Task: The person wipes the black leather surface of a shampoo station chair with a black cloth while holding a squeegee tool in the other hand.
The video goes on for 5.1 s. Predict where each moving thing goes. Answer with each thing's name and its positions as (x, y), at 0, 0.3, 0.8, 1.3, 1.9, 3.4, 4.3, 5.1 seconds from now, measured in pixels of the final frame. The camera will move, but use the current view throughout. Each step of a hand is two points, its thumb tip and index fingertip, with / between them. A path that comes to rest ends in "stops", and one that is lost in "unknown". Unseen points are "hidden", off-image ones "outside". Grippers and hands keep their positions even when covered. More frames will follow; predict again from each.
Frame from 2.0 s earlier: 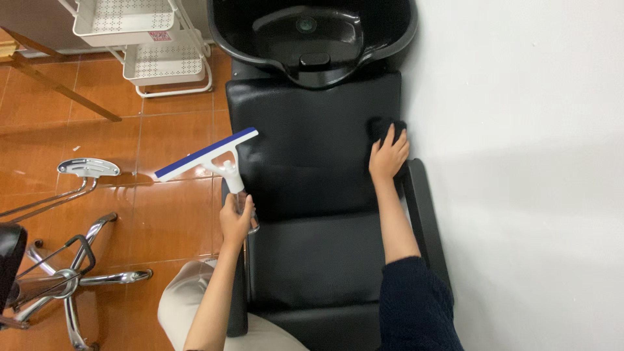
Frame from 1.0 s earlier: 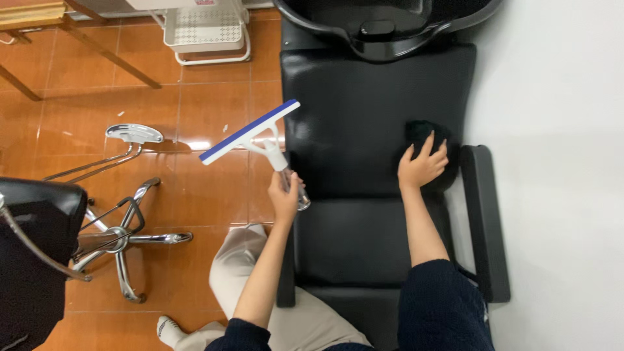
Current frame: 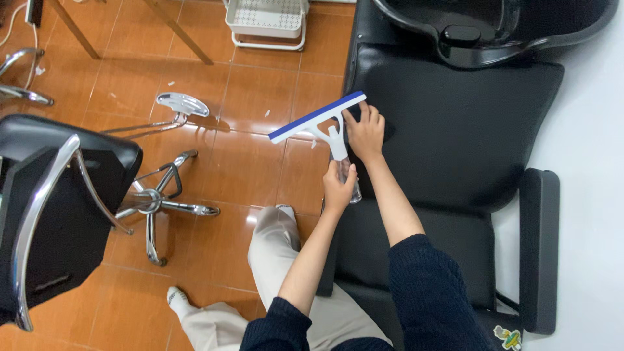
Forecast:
white and blue spray squeegee: (333, 137) (333, 136) (330, 136) (329, 132) (333, 133) (341, 131) (324, 131) (350, 134)
black cloth: (367, 117) (372, 129) (379, 161) (373, 121) (365, 152) (496, 186) (368, 168) (444, 177)
left hand: (353, 165)/(349, 167) (353, 164)/(349, 165) (351, 161)/(348, 160) (349, 159)/(347, 157) (349, 162)/(348, 160) (356, 161)/(353, 159) (338, 159)/(342, 158) (359, 167)/(353, 166)
right hand: (347, 124)/(343, 108) (360, 135)/(343, 123) (377, 170)/(362, 157) (361, 123)/(358, 101) (355, 153)/(367, 142) (478, 188)/(510, 183) (362, 180)/(354, 159) (440, 196)/(434, 172)

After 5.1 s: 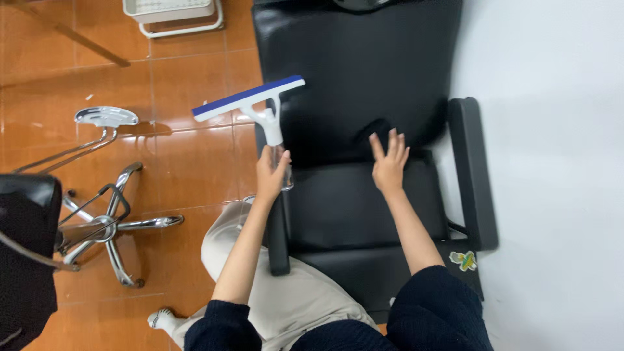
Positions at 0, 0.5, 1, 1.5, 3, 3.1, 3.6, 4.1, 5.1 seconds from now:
white and blue spray squeegee: (269, 121) (262, 124) (253, 128) (236, 133) (317, 92) (317, 90) (287, 92) (197, 122) (272, 287)
black cloth: (379, 138) (426, 108) (402, 134) (310, 99) (396, 97) (406, 92) (359, 126) (316, 192) outside
left hand: (287, 152)/(283, 153) (282, 152)/(278, 147) (275, 152)/(275, 148) (261, 153)/(265, 151) (320, 123)/(322, 128) (319, 121)/(321, 126) (286, 123)/(288, 129) (194, 161)/(204, 158) (258, 340)/(268, 328)
right hand: (380, 158)/(368, 137) (414, 117)/(434, 96) (388, 143)/(410, 126) (298, 116)/(303, 86) (381, 105)/(400, 80) (394, 98)/(416, 76) (347, 134)/(367, 114) (322, 180)/(343, 179) outside/(337, 349)

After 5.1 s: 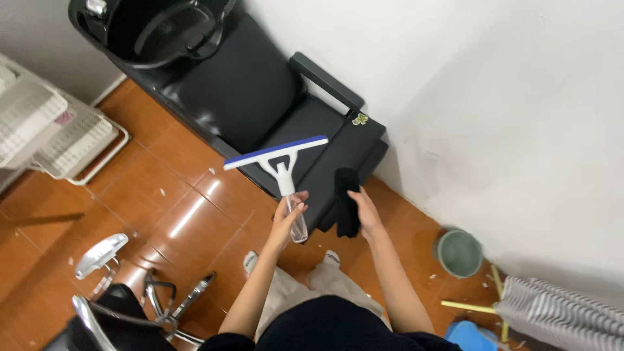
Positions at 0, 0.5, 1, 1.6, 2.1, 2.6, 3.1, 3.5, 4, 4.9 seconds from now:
white and blue spray squeegee: (284, 175) (344, 165) (328, 147) (301, 136) (249, 147) (238, 148) (249, 144) (269, 154) (247, 171) (232, 182)
black cloth: (346, 201) (349, 189) (310, 163) (249, 205) (255, 232) (251, 228) (250, 223) (254, 222) (255, 199) (263, 169)
left hand: (300, 204)/(301, 199) (359, 198)/(357, 189) (338, 188)/(324, 165) (255, 209)/(249, 212) (257, 235)/(257, 244) (253, 230)/(253, 240) (251, 227)/(251, 236) (254, 227)/(256, 234) (278, 196)/(263, 194) (279, 183)/(259, 174)
right hand: (353, 190)/(346, 185) (361, 170)/(353, 167) (328, 140)/(321, 149) (292, 126)/(299, 143) (236, 147)/(254, 155) (226, 145)/(241, 153) (240, 143)/(254, 150) (262, 153)/(274, 160) (242, 170)/(245, 170) (261, 167)/(252, 152)

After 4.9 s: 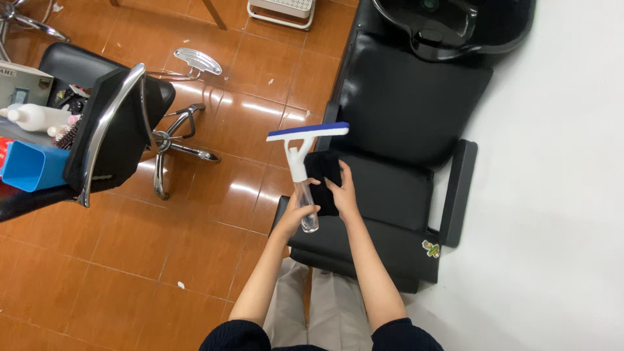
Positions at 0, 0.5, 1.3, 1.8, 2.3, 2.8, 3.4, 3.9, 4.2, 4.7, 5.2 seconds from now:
white and blue spray squeegee: (295, 161) (293, 162) (281, 179) (284, 180) (285, 195) (279, 200) (292, 168) (301, 159) (301, 172) (352, 195) (421, 204)
black cloth: (324, 181) (328, 189) (323, 139) (324, 99) (333, 168) (331, 181) (340, 130) (344, 116) (330, 178) (368, 224) (409, 211)
left hand: (317, 210)/(317, 183) (316, 204)/(312, 179) (314, 200)/(302, 190) (316, 201)/(304, 193) (317, 219)/(305, 209) (313, 224)/(301, 213) (323, 192)/(311, 181) (330, 187)/(319, 174) (329, 201)/(320, 188) (366, 243)/(365, 217) (417, 245)/(416, 215)
right hand: (325, 180)/(336, 161) (319, 183)/(331, 168) (322, 147)/(308, 134) (316, 108)/(316, 91) (317, 179)/(318, 165) (316, 193)/(317, 177) (323, 135)/(328, 124) (328, 121)/(333, 109) (317, 184)/(320, 174) (366, 207)/(359, 196) (427, 198)/(413, 202)

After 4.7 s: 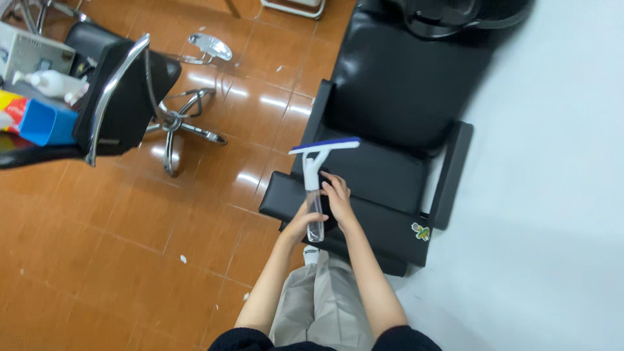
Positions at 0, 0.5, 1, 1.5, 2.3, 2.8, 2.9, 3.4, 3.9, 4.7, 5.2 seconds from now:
white and blue spray squeegee: (311, 172) (382, 181) (432, 158) (441, 156) (401, 182) (369, 135) (373, 131) (378, 122) (363, 112) (366, 115) (360, 122)
black cloth: (328, 200) (369, 188) (369, 178) (378, 164) (353, 147) (349, 171) (354, 170) (378, 167) (417, 182) (436, 123) (416, 192)
left hand: (323, 218)/(325, 193) (374, 221)/(376, 191) (373, 188)/(371, 176) (376, 169)/(375, 165) (349, 156)/(352, 152) (347, 175)/(356, 167) (349, 169)/(353, 162) (358, 169)/(365, 160) (364, 153)/(362, 146) (370, 152)/(364, 148) (354, 150)/(348, 156)
right hand: (325, 183)/(322, 173) (384, 175)/(373, 179) (438, 149)/(417, 162) (448, 149)/(429, 159) (411, 178)/(393, 181) (372, 139)/(376, 140) (379, 152)/(384, 156) (382, 162)/(397, 167) (398, 187)/(418, 175) (422, 130)/(440, 118) (401, 196)/(417, 187)

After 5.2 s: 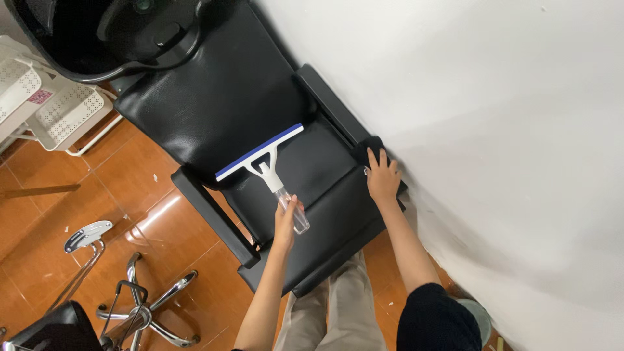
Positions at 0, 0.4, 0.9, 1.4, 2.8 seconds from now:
white and blue spray squeegee: (270, 175) (272, 172) (270, 162) (277, 168) (273, 196)
black cloth: (373, 155) (365, 145) (319, 94) (340, 116) (323, 170)
left hand: (293, 196)/(297, 201) (294, 192)/(298, 197) (288, 180)/(300, 188) (290, 187)/(302, 194) (305, 232)/(291, 227)
right hand: (368, 169)/(370, 149) (361, 159)/(362, 140) (319, 112)/(316, 90) (336, 131)/(335, 110) (337, 195)/(334, 194)

